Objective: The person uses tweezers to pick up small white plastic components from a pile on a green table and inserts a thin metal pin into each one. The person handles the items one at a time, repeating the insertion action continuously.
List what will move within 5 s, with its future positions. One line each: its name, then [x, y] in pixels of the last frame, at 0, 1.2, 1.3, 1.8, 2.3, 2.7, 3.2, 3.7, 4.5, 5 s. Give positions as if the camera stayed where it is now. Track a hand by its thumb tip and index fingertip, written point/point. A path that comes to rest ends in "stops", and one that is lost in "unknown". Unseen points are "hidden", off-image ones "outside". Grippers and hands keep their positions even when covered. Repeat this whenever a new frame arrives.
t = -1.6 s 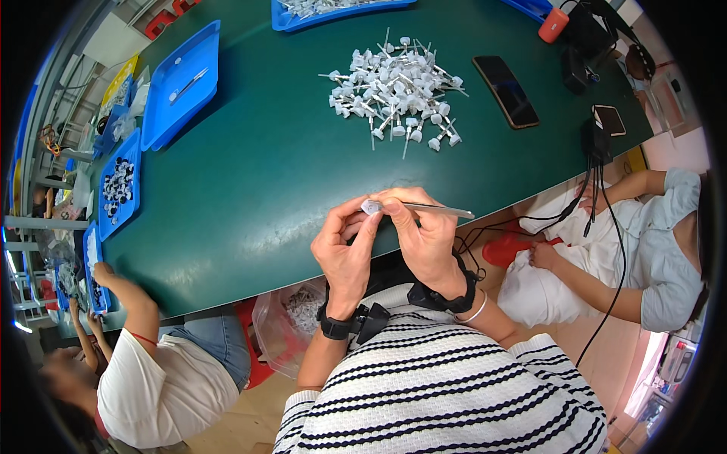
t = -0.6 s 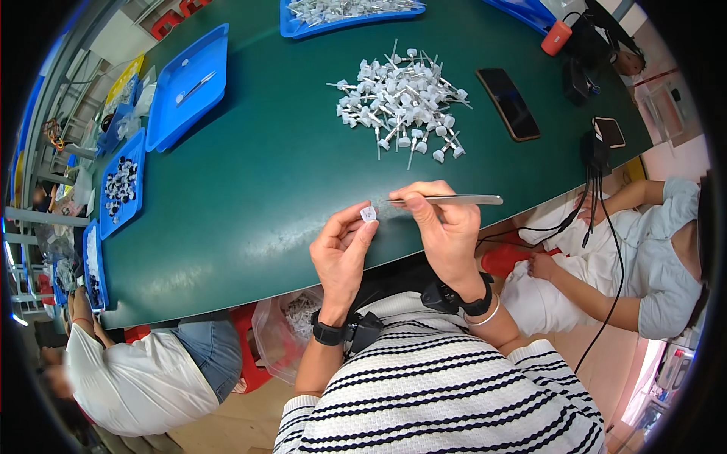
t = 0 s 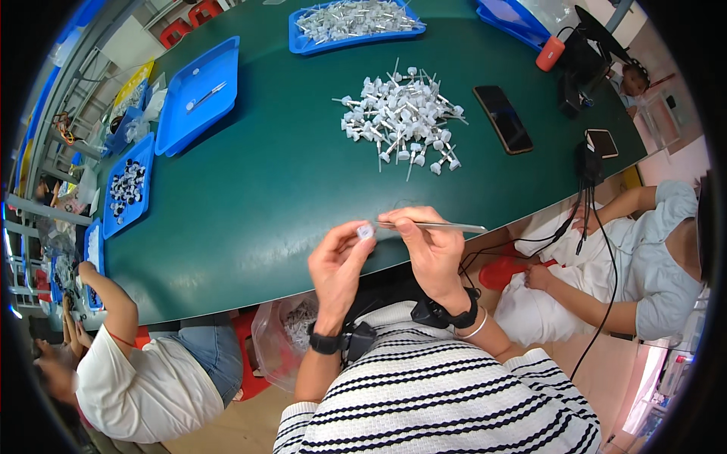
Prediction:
metal tweezers: [432, 226] [442, 215] [449, 214] [416, 224] [444, 223] stops
white plastic component with pin: [365, 232] [367, 173] [341, 203] [358, 213] [374, 223] [383, 225] [387, 223] stops
left hand: [368, 241]/[362, 221] [364, 179]/[368, 165] [342, 205]/[339, 193] [367, 248]/[365, 233] [380, 231]/[372, 217] [385, 233]/[379, 214] [388, 230]/[382, 213] stops
right hand: [398, 222]/[390, 216] [423, 213]/[419, 214] [426, 209]/[418, 211] [387, 223]/[375, 225] [416, 219]/[398, 217] [415, 218]/[403, 213] [407, 221]/[401, 214] stops

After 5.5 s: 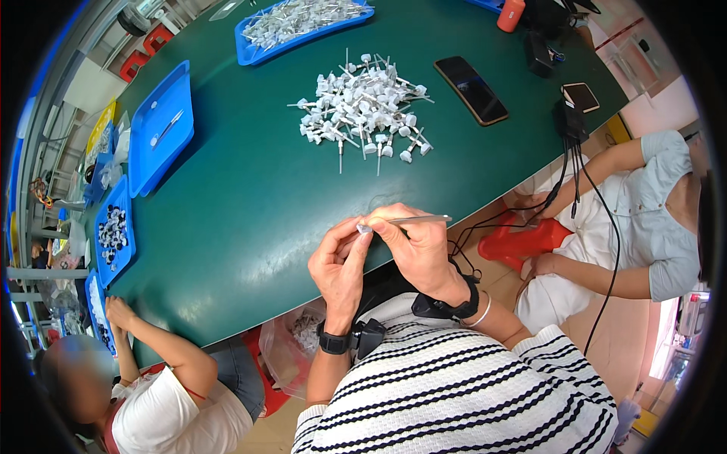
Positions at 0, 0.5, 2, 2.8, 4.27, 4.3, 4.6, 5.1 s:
metal tweezers: [411, 220] [365, 216] [410, 219] [409, 220] [425, 206] [426, 207] [424, 222] [449, 207]
white plastic component with pin: [363, 228] hidden [358, 225] [357, 228] [344, 229] [344, 230] [347, 235] [310, 312]
left hand: [366, 235]/[357, 218] [347, 235]/[341, 225] [362, 234]/[349, 220] [361, 236]/[349, 219] [345, 236]/[337, 215] [345, 236]/[338, 215] [347, 241]/[342, 221] [310, 319]/[304, 303]
right hand: [372, 221]/[371, 220] [352, 226]/[355, 226] [368, 218]/[364, 214] [369, 220]/[368, 217] [378, 211]/[379, 210] [381, 210]/[381, 209] [384, 224]/[382, 222] [413, 207]/[406, 207]

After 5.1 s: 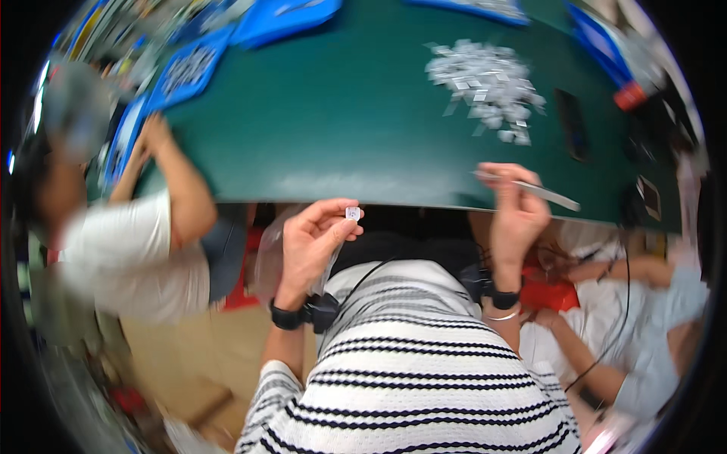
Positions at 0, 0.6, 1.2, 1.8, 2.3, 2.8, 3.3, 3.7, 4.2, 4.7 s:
metal tweezers: [530, 188] [522, 185] [521, 182] [506, 190] [506, 182] [507, 182] [508, 184] [506, 181] [498, 179] [578, 203]
white plastic component with pin: [466, 94] [466, 94] [431, 141] [452, 158] [451, 160] [452, 163] [452, 164] [451, 165] [450, 167] [453, 159]
left hand: [349, 220]/[353, 202] [447, 101]/[440, 98] [424, 160]/[421, 150] [440, 176]/[443, 162] [441, 178]/[442, 160] stops
right hand: [503, 171]/[497, 169] [502, 167]/[497, 166] [502, 165]/[490, 161] [477, 171]/[470, 161] [480, 162]/[470, 156] [481, 163]/[471, 157] [479, 163]/[470, 159] [478, 161]/[468, 161] [464, 161]/[460, 164] [557, 178]/[554, 173]

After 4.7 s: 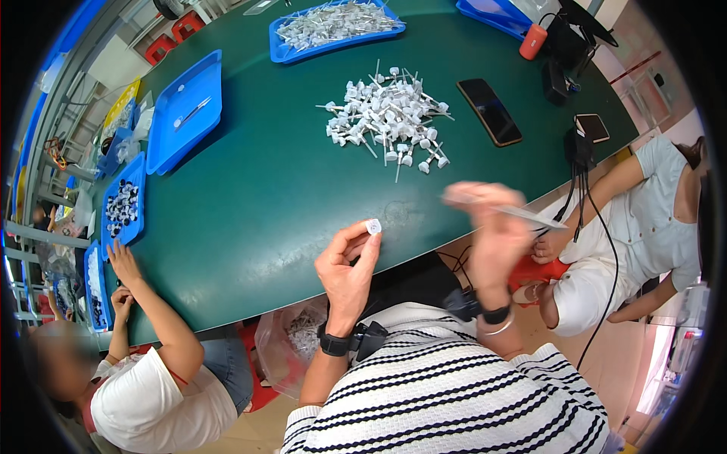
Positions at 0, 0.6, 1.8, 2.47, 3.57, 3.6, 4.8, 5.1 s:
metal tweezers: [509, 210] [430, 226] [427, 223] [432, 217] [614, 293] [619, 292] [438, 227] [432, 224]
white plastic component with pin: [374, 227] [368, 228] [373, 231] [376, 226] [344, 231] [347, 229] [368, 223] [373, 225]
left hand: [374, 237]/[368, 222] [371, 239]/[362, 222] [375, 241]/[368, 226] [379, 235]/[370, 218] [355, 234]/[349, 213] [353, 235]/[346, 213] [372, 234]/[363, 213] [375, 233]/[365, 212]
right hand: [478, 197]/[473, 194] [392, 225]/[387, 217] [392, 220]/[385, 219] [394, 216]/[391, 215] [590, 266]/[583, 246] [607, 275]/[597, 252] [401, 226]/[395, 212] [396, 222]/[389, 212]

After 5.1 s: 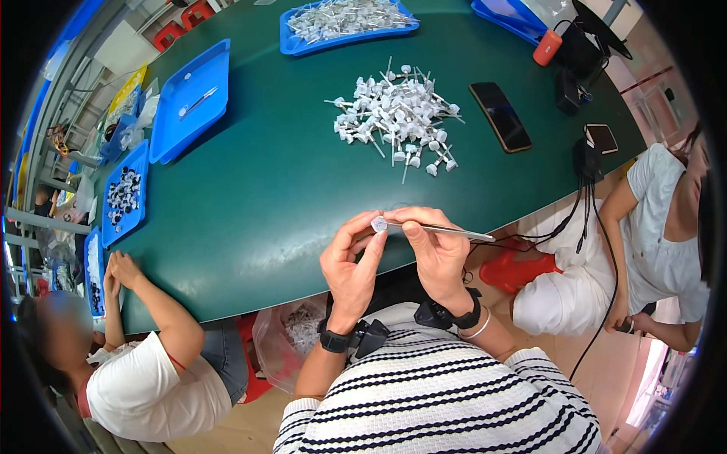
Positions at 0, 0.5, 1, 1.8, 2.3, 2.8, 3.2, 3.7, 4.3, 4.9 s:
metal tweezers: [440, 229] [441, 231] [435, 232] [498, 207] [653, 327] [543, 231] [500, 224] [443, 196] [441, 228] [433, 228]
white plastic component with pin: [432, 169] [432, 169] [432, 169] hidden hidden hidden hidden [333, 247] [362, 235] [374, 232]
right hand: [403, 225]/[397, 214] [405, 225]/[398, 214] [398, 227]/[393, 219] [481, 196]/[470, 193] [655, 325]/[650, 288] [524, 222]/[510, 210] [477, 223]/[460, 216] [425, 195]/[412, 200] [414, 226]/[397, 220] [398, 225]/[386, 224]

